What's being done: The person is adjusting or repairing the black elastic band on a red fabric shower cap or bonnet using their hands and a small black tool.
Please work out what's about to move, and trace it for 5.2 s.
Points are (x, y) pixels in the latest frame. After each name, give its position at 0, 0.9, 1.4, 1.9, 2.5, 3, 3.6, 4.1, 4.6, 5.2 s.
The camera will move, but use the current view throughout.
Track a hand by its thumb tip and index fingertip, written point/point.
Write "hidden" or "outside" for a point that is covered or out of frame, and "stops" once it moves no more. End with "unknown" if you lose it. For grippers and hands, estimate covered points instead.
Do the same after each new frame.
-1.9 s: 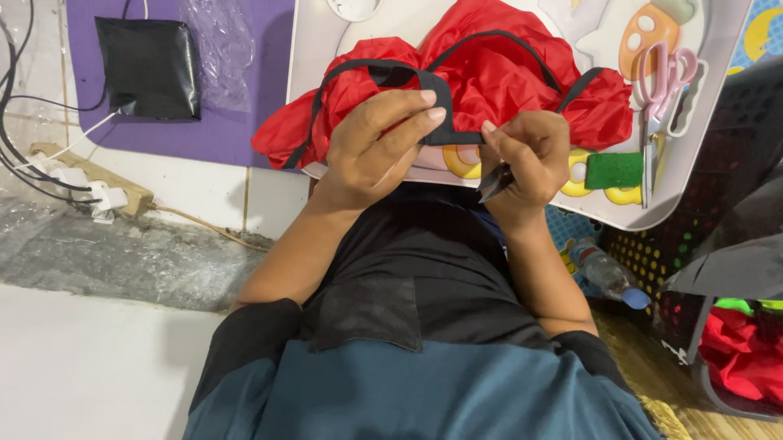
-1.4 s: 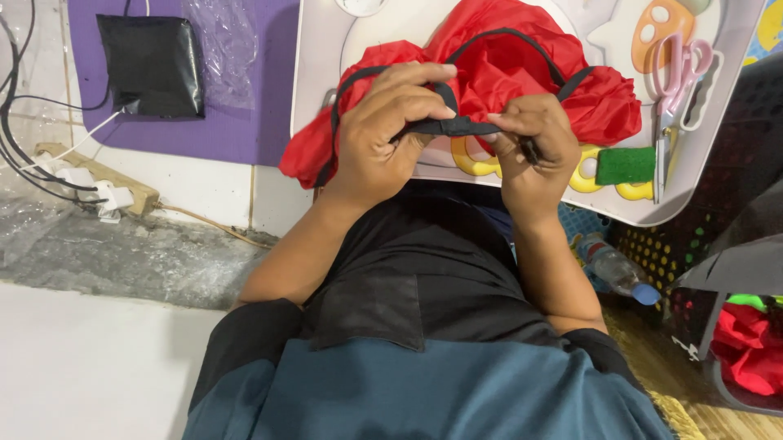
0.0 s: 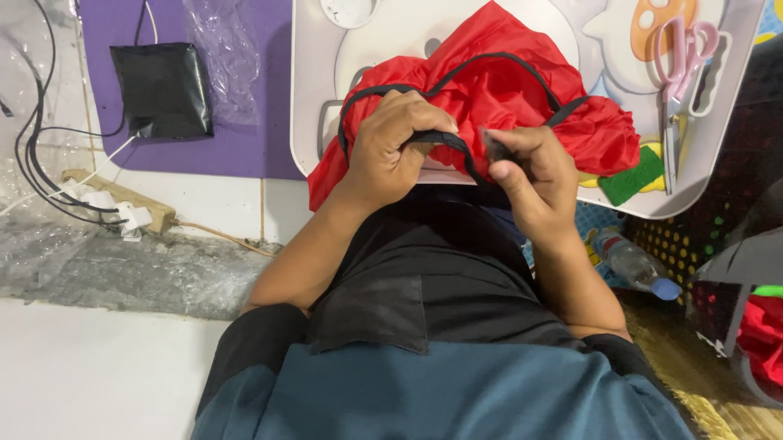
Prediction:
red fabric cap with black elastic band: (487, 93) (481, 98) (476, 103) (475, 106) (470, 105) (468, 99) (476, 91) (475, 87) (482, 82) (478, 72)
small black thread snips: (499, 150) (497, 158) (485, 183) (503, 176) (473, 179) (487, 157) (496, 109) (517, 108) (472, 128) (483, 118)
left hand: (450, 134)/(460, 129) (448, 152)/(452, 143) (444, 154)/(432, 161) (437, 155)/(417, 166) (443, 153)/(426, 155) (426, 145)/(434, 127) (417, 134)/(434, 130) (420, 134)/(414, 137) (433, 129)/(431, 127) (420, 120)/(423, 126)
right hand: (493, 162)/(489, 135) (484, 170)/(485, 140) (469, 191)/(487, 163) (490, 186)/(513, 159) (462, 185)/(479, 165) (480, 166)/(501, 142) (475, 122)/(475, 125) (495, 125)/(519, 75) (460, 135)/(470, 105) (482, 134)/(480, 95)

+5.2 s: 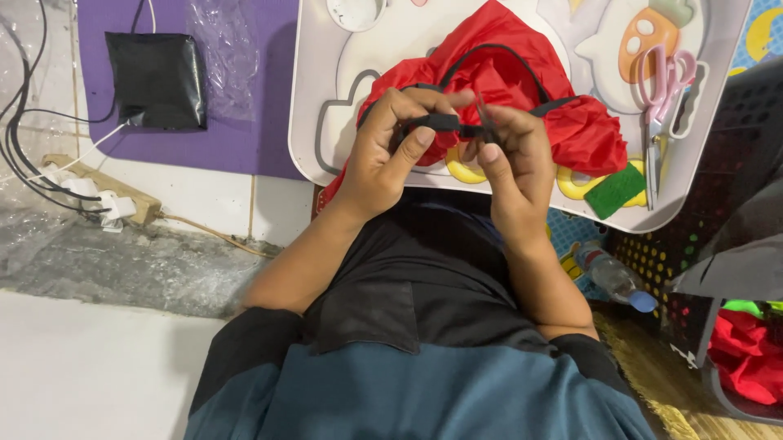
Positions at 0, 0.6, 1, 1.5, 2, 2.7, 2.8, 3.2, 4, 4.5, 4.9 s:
red fabric cap with black elastic band: (492, 86) (489, 86) (488, 81) (484, 80) (480, 72) (478, 71) (477, 70) (476, 71) (486, 84) stops
small black thread snips: (491, 130) (480, 146) (495, 144) (480, 146) (474, 152) (493, 153) (508, 149) (499, 141) (511, 136) (503, 148) (493, 150)
left hand: (433, 128)/(435, 133) (444, 135)/(442, 141) (443, 133)/(445, 136) (431, 134)/(445, 131) (442, 137)/(455, 120) (441, 144)/(457, 128) (441, 145)/(456, 130) (446, 152)/(459, 142) (432, 144)/(454, 143) stops
right hand: (490, 145)/(489, 107) (474, 161)/(484, 132) (495, 159)/(495, 128) (479, 156)/(484, 126) (465, 157)/(483, 127) (488, 164)/(499, 135) (503, 158)/(514, 127) (496, 149)/(497, 128) (508, 146)/(506, 123) (496, 156)/(495, 133) (493, 159)/(486, 136)

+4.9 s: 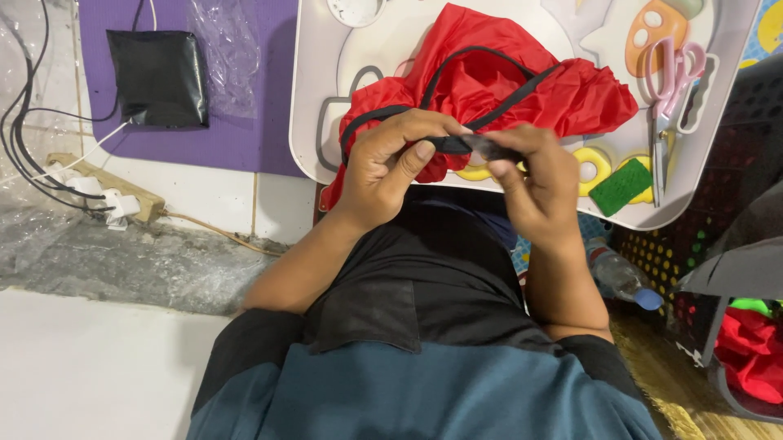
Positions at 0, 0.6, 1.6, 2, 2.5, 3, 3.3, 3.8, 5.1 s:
red fabric cap with black elastic band: (482, 83) (472, 71) (471, 82) (471, 82) (480, 79) (484, 60) (481, 61) (478, 64) (462, 51)
small black thread snips: (494, 149) (501, 106) (481, 130) (481, 131) (506, 109) (494, 94) (488, 99) (478, 146) (500, 140)
left hand: (431, 140)/(453, 142) (413, 96)/(423, 91) (438, 117)/(443, 109) (442, 122)/(441, 115) (441, 140)/(451, 132) (443, 140)/(446, 144) (439, 142)/(437, 143) (438, 131)/(442, 134) (445, 138)/(451, 141)
right hand: (494, 158)/(487, 134) (460, 120)/(465, 106) (462, 136)/(481, 104) (467, 135)/(479, 110) (478, 118)/(473, 103) (474, 111)/(485, 87) (468, 114)/(490, 96) (471, 159)/(481, 131) (495, 154)/(497, 135)

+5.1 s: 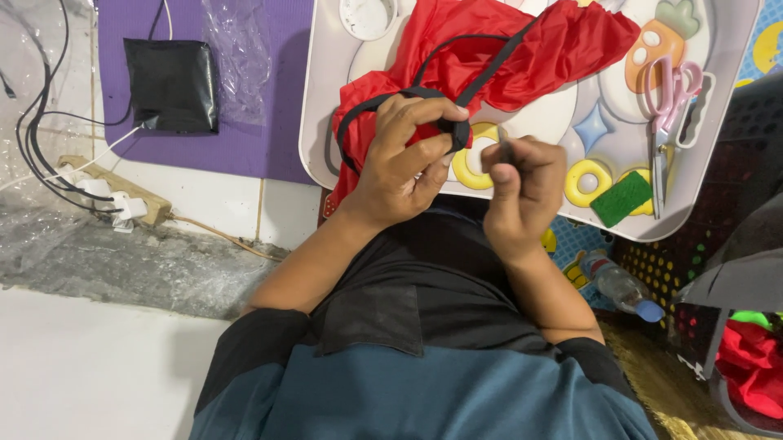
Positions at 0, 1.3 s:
small black thread snips: (507, 150) (483, 169)
right hand: (501, 164)/(503, 145) (472, 174)/(488, 151)

